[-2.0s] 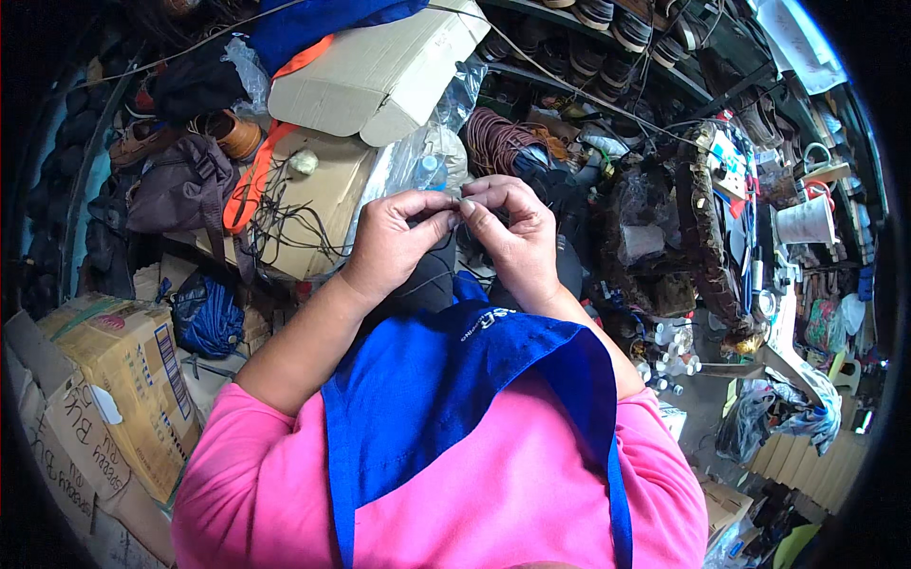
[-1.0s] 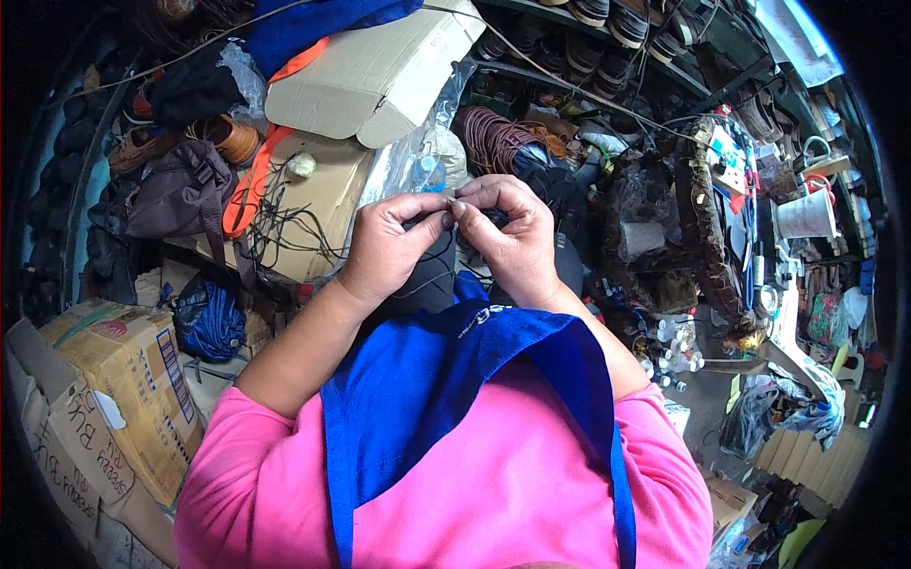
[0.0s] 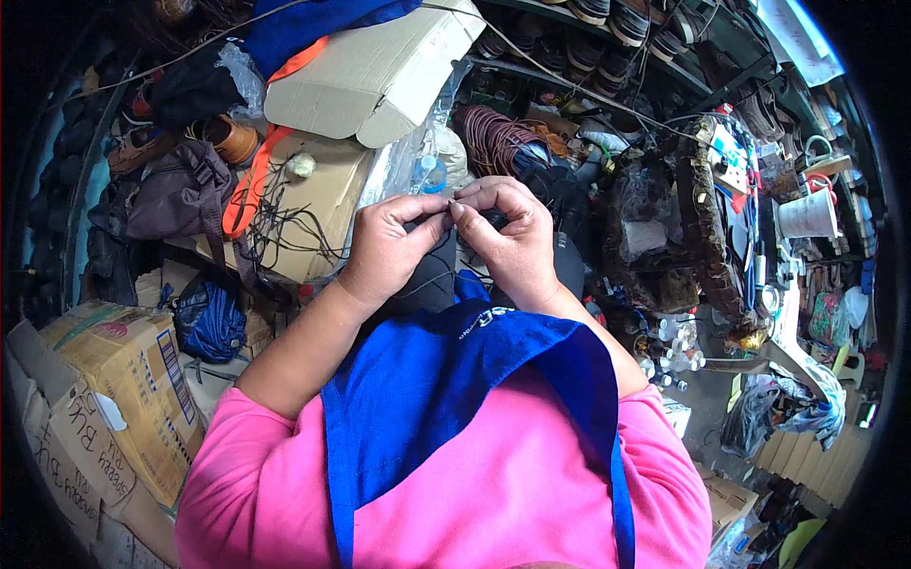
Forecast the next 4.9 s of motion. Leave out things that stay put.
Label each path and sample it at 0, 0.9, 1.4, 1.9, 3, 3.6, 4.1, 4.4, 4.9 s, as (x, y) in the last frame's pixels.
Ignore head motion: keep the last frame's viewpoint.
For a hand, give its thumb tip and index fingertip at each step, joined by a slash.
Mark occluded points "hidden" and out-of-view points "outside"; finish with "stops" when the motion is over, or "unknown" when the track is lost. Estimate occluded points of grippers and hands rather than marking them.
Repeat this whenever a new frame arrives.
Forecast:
blue-handled scissors: (737, 225) (737, 225) (755, 247) (781, 284) (606, 167) (581, 208) (571, 221) (526, 205) (513, 208)
black thread: (448, 260) (451, 266) (458, 270) (470, 268) (519, 246) (481, 215) (438, 213) (431, 211) (436, 217)
left hand: (448, 219)/(450, 204) (434, 236)/(438, 228) (445, 242)/(450, 234) (469, 235)/(474, 226) (553, 232)/(566, 225) (484, 168)/(494, 166) (447, 161)/(450, 151) (431, 163)/(439, 150) (428, 171)/(434, 169)
right hand: (462, 212)/(466, 211) (720, 221)/(726, 212) (742, 272)/(748, 267) (771, 299)/(769, 290) (628, 235)/(608, 209) (611, 245)/(560, 216) (552, 273)/(561, 216) (520, 292)/(556, 185) (513, 297)/(538, 192)

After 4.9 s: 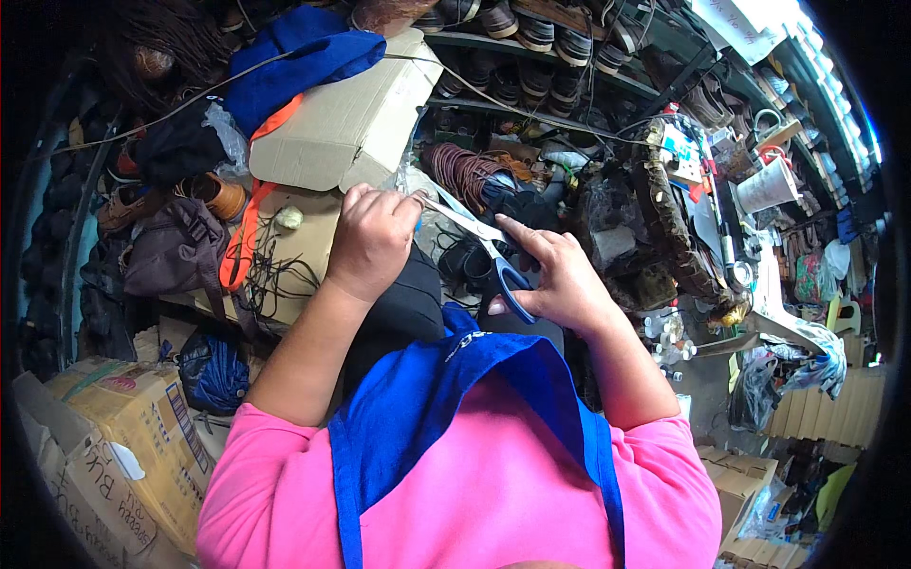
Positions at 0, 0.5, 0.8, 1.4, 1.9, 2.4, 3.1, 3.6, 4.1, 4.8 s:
blue-handled scissors: (485, 235) (484, 235) (483, 235) (492, 238) (668, 202) (714, 219) (708, 229) stops
black thread: (419, 253) (418, 253) (418, 254) (418, 256) (414, 254) (429, 256) (474, 220) (469, 229) (467, 242) (464, 240)
left hand: (407, 213)/(412, 210) (407, 215)/(412, 213) (410, 214)/(416, 207) (408, 215)/(417, 203) (419, 222)/(423, 210) (427, 240)/(431, 226) (468, 227)/(473, 217) (470, 232)/(470, 219) (454, 212)/(458, 196) (452, 199)/(456, 206)
right hand: (497, 315)/(506, 218) (494, 313)/(505, 218) (494, 309)/(504, 221) (500, 298)/(507, 229) (657, 229)/(671, 199) (706, 237)/(720, 234) (507, 214)/(502, 189) (475, 207)/(468, 200) (471, 222)/(474, 216) (468, 229)/(473, 228)

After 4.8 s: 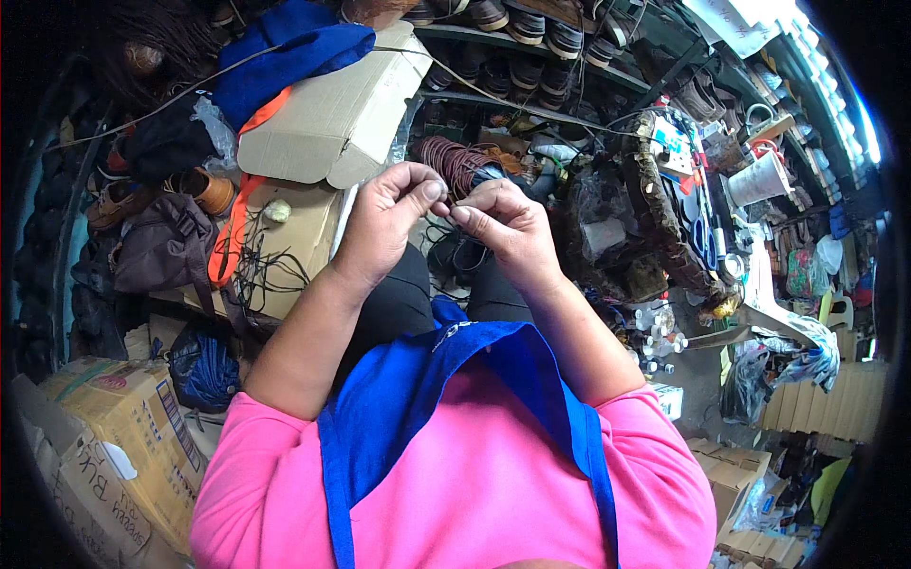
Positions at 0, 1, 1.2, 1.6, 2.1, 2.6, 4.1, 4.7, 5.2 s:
left hand: (440, 188)/(445, 196) (448, 192)/(442, 193) (451, 192)/(447, 196) (427, 181)/(438, 185) (458, 218)/(464, 212) (447, 222)/(452, 208) stops
right hand: (456, 220)/(462, 218) (459, 211)/(460, 198) (460, 209)/(465, 208) stops

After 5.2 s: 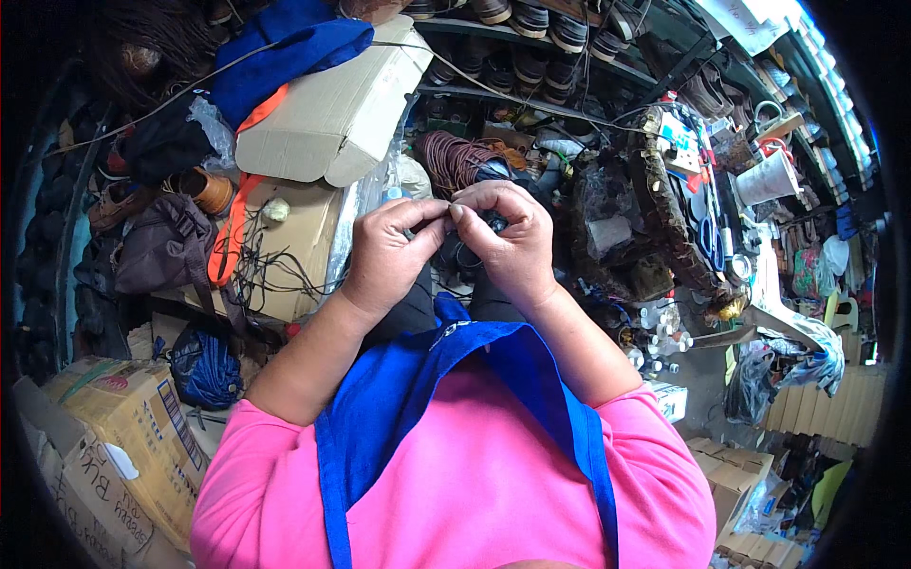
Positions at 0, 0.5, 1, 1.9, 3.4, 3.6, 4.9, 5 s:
black thread: (457, 245) (456, 245) (455, 228) (428, 221) (314, 287) (316, 289) (374, 298) (375, 297)
pale round lump of wax: (273, 211) (273, 211) (273, 211) (273, 211) (268, 212) (282, 209) (422, 270) (436, 261)
right hand: (459, 211)/(466, 211) (459, 212)/(466, 211) (463, 200)/(455, 205) (465, 195)/(438, 176) (290, 220)/(292, 191) (286, 221)/(292, 189) (399, 297)/(399, 305) (422, 270)/(420, 280)

